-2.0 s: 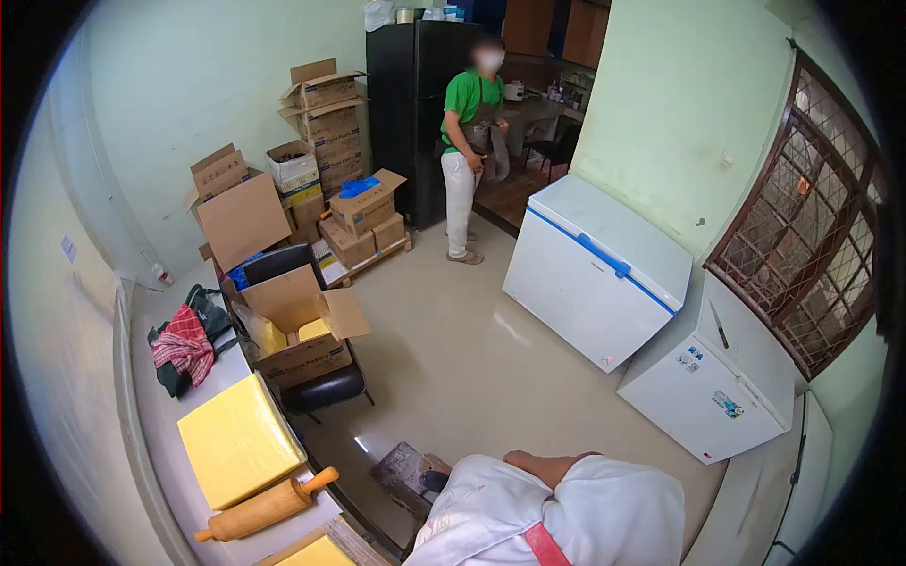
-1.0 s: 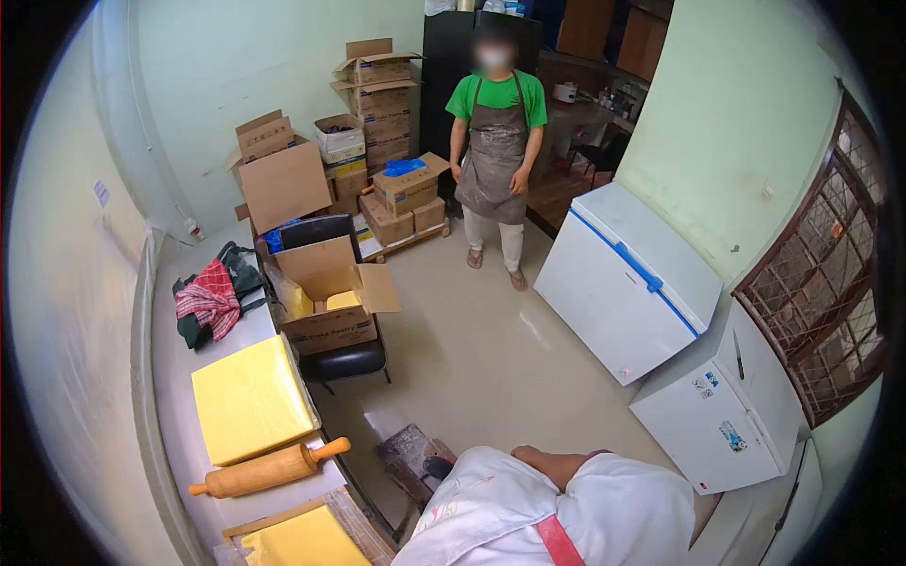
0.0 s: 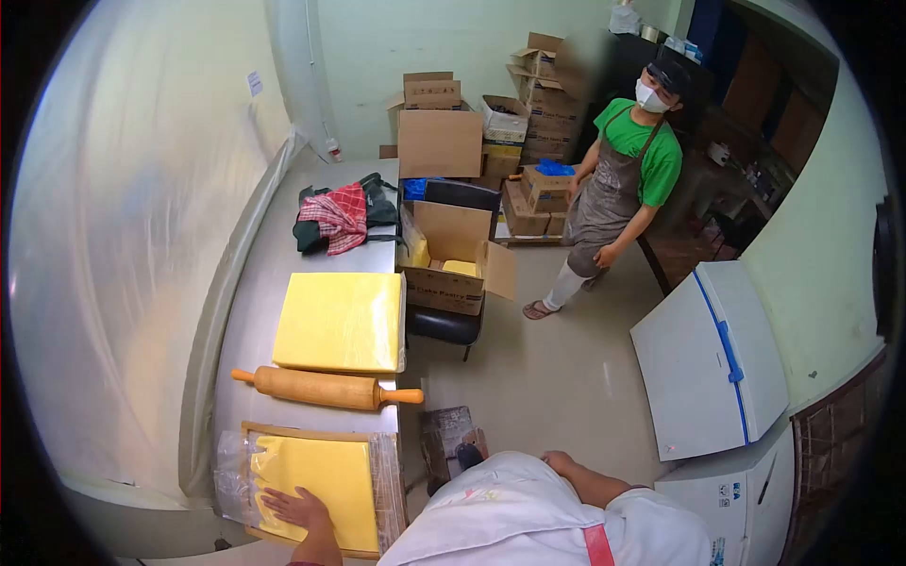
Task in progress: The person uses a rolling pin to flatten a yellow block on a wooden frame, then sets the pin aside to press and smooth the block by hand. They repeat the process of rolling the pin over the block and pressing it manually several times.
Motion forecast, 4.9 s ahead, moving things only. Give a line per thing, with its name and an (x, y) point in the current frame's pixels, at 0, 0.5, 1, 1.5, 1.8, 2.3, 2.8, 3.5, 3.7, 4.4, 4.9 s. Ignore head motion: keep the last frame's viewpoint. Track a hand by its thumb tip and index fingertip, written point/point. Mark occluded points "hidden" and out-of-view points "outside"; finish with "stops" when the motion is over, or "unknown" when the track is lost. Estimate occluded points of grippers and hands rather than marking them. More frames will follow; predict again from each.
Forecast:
left hand: (296, 492)/(263, 490) (294, 492)/(263, 489) (317, 504)/(289, 501) (323, 505)/(294, 507) (334, 514)/(303, 517) (320, 512)/(293, 514) (258, 468)/(249, 458) (253, 454)/(251, 449) (254, 451)/(249, 446) (268, 469)/(248, 463) (305, 493)/(277, 496)
right hand: (539, 467)/(540, 464) (501, 446)/(501, 440) (482, 445)/(483, 439) (469, 452)/(468, 442) (426, 459)/(426, 450) (292, 449)/(280, 437) (273, 501)/(251, 502) (262, 492)/(236, 484) (266, 488)/(240, 478) (279, 481)/(256, 463) (293, 481)/(268, 459)

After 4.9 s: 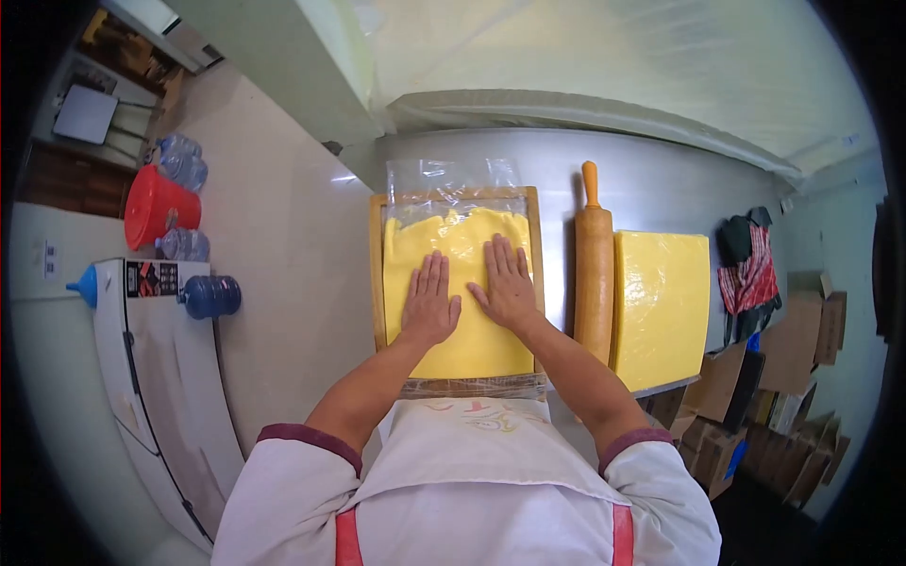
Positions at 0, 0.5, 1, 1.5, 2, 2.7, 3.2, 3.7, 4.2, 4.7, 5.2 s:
right hand: (472, 285)/(493, 243) (425, 219)/(435, 181) (412, 193)/(420, 155) (401, 235)/(405, 195) (398, 214)/(406, 177) (394, 197)/(404, 163) (392, 223)/(400, 183) (395, 209)/(405, 173) (394, 244)/(403, 208) (374, 253)/(375, 217) (396, 271)/(399, 232)

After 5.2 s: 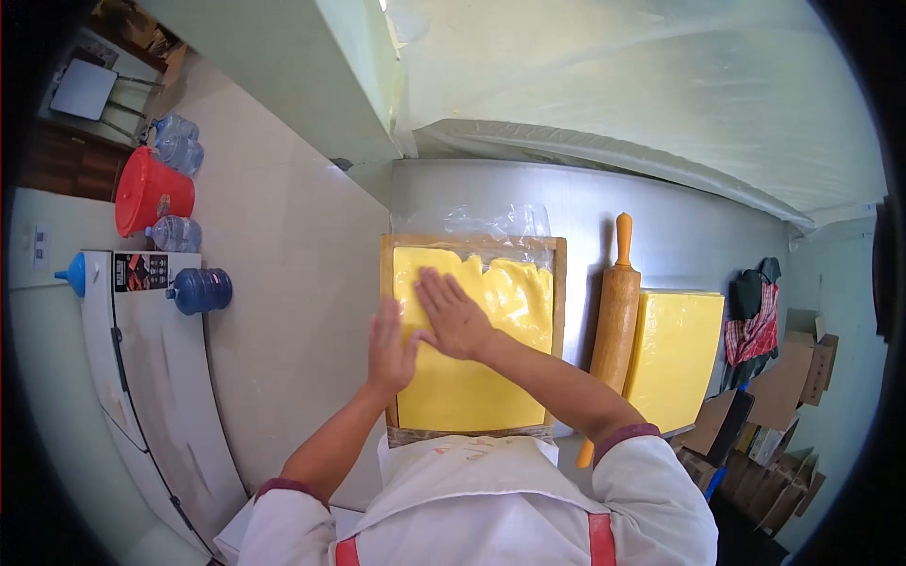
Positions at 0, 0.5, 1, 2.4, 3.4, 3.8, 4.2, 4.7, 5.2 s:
left hand: (413, 334)/(398, 303) (435, 268)/(440, 250) (450, 258)/(452, 251) (491, 259)/(494, 252) (529, 283)/(534, 263) (538, 262)/(542, 253) (546, 256)/(552, 252) (531, 245)/(528, 211) (529, 291)/(526, 252)

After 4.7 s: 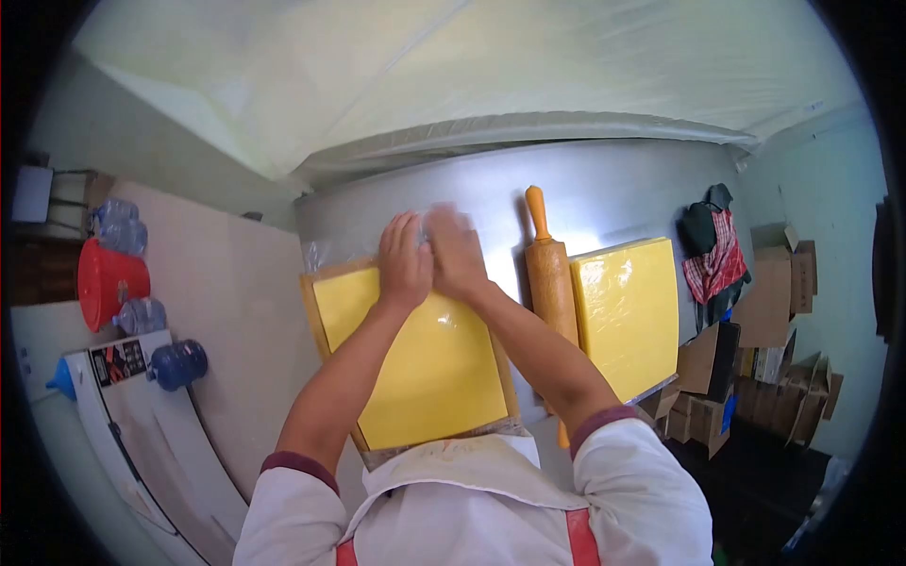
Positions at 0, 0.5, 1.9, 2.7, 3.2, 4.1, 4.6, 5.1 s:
wooden rolling pin: (555, 317) (555, 317) (555, 317) (555, 317) (555, 317) (547, 311) (440, 401) (430, 414)
left hand: (431, 249)/(420, 215) (446, 293)/(433, 255) (375, 324)/(352, 290) (383, 371)/(355, 343) (382, 371)/(351, 343) (468, 342)/(455, 307) (330, 447)/(310, 427) (326, 427)/(317, 432)
right hand: (423, 266)/(428, 220) (452, 285)/(466, 247) (369, 324)/(367, 283) unknown

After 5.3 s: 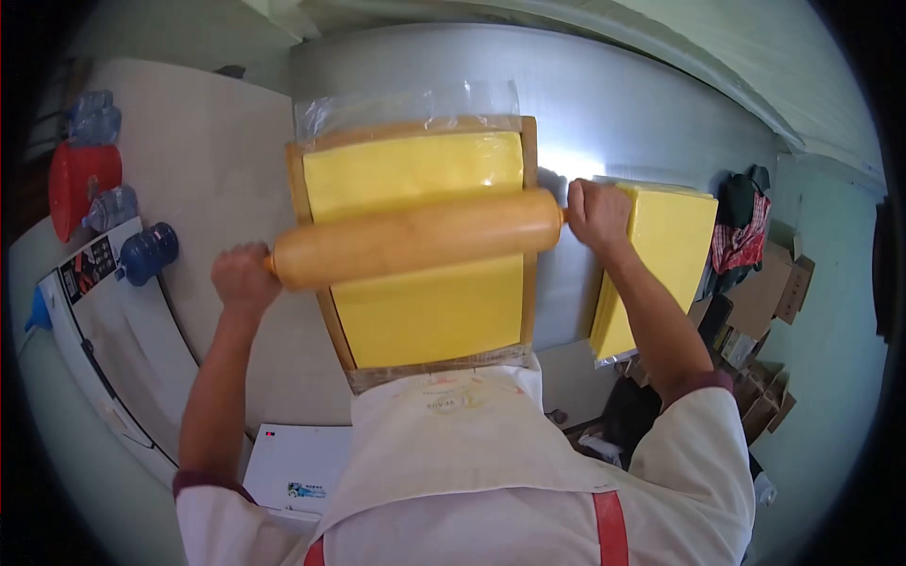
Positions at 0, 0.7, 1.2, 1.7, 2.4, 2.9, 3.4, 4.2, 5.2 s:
wooden rolling pin: (418, 238) (425, 356) (414, 306) (420, 281) (463, 286) (487, 271) (537, 257) (466, 307) (480, 312)
left hand: (277, 257)/(263, 262) (311, 377)/(302, 381) (286, 322)/(273, 325) (281, 291)/(274, 292) (398, 154)/(389, 154) (467, 127)/(459, 123) (580, 135)/(569, 129) (358, 380)/(346, 369) (339, 371)/(325, 370)
right hand: (571, 184)/(575, 200) (551, 313)/(560, 327) (554, 241)/(564, 260) (568, 209)/(577, 230) (556, 356)/(546, 371) (562, 358)/(547, 367) (569, 355)/(555, 359) (587, 225)/(596, 240) (575, 222)/(588, 240)

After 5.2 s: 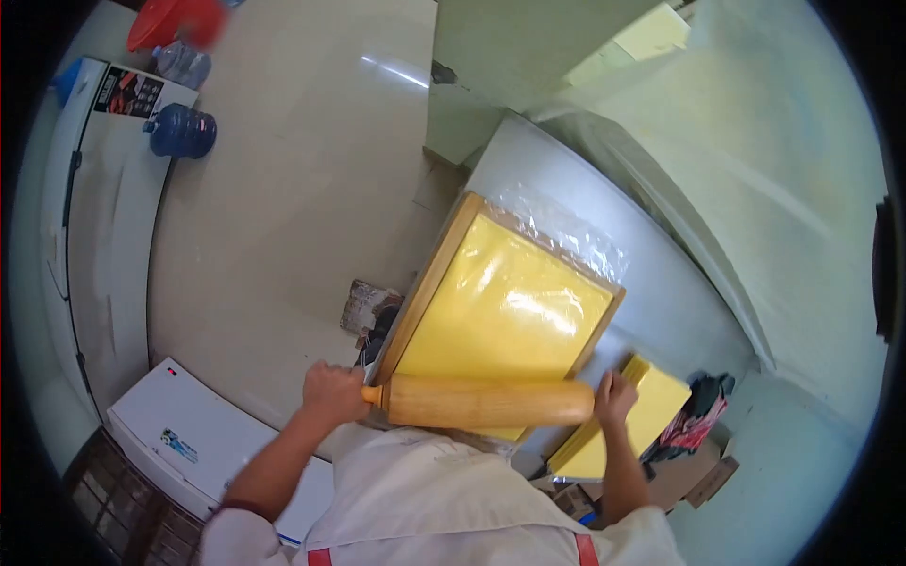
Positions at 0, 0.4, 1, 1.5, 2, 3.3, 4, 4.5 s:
wooden rolling pin: (488, 402) (541, 312) (480, 413) (527, 349) (499, 386) (509, 384) (474, 379) (555, 259)
left hand: (366, 397)/(354, 389) (410, 261)/(411, 246) (357, 363)/(355, 358) (397, 302)/(392, 292) (428, 284)/(445, 274) (383, 417)/(370, 400) (357, 425)/(346, 420) (419, 189)/(423, 172)
right hand: (607, 372)/(606, 387) (650, 332)/(640, 351) (581, 417)/(575, 431) (626, 365)/(616, 376) (558, 441)/(547, 450) (623, 325)/(621, 339) (585, 290)/(591, 308) (660, 295)/(649, 315)

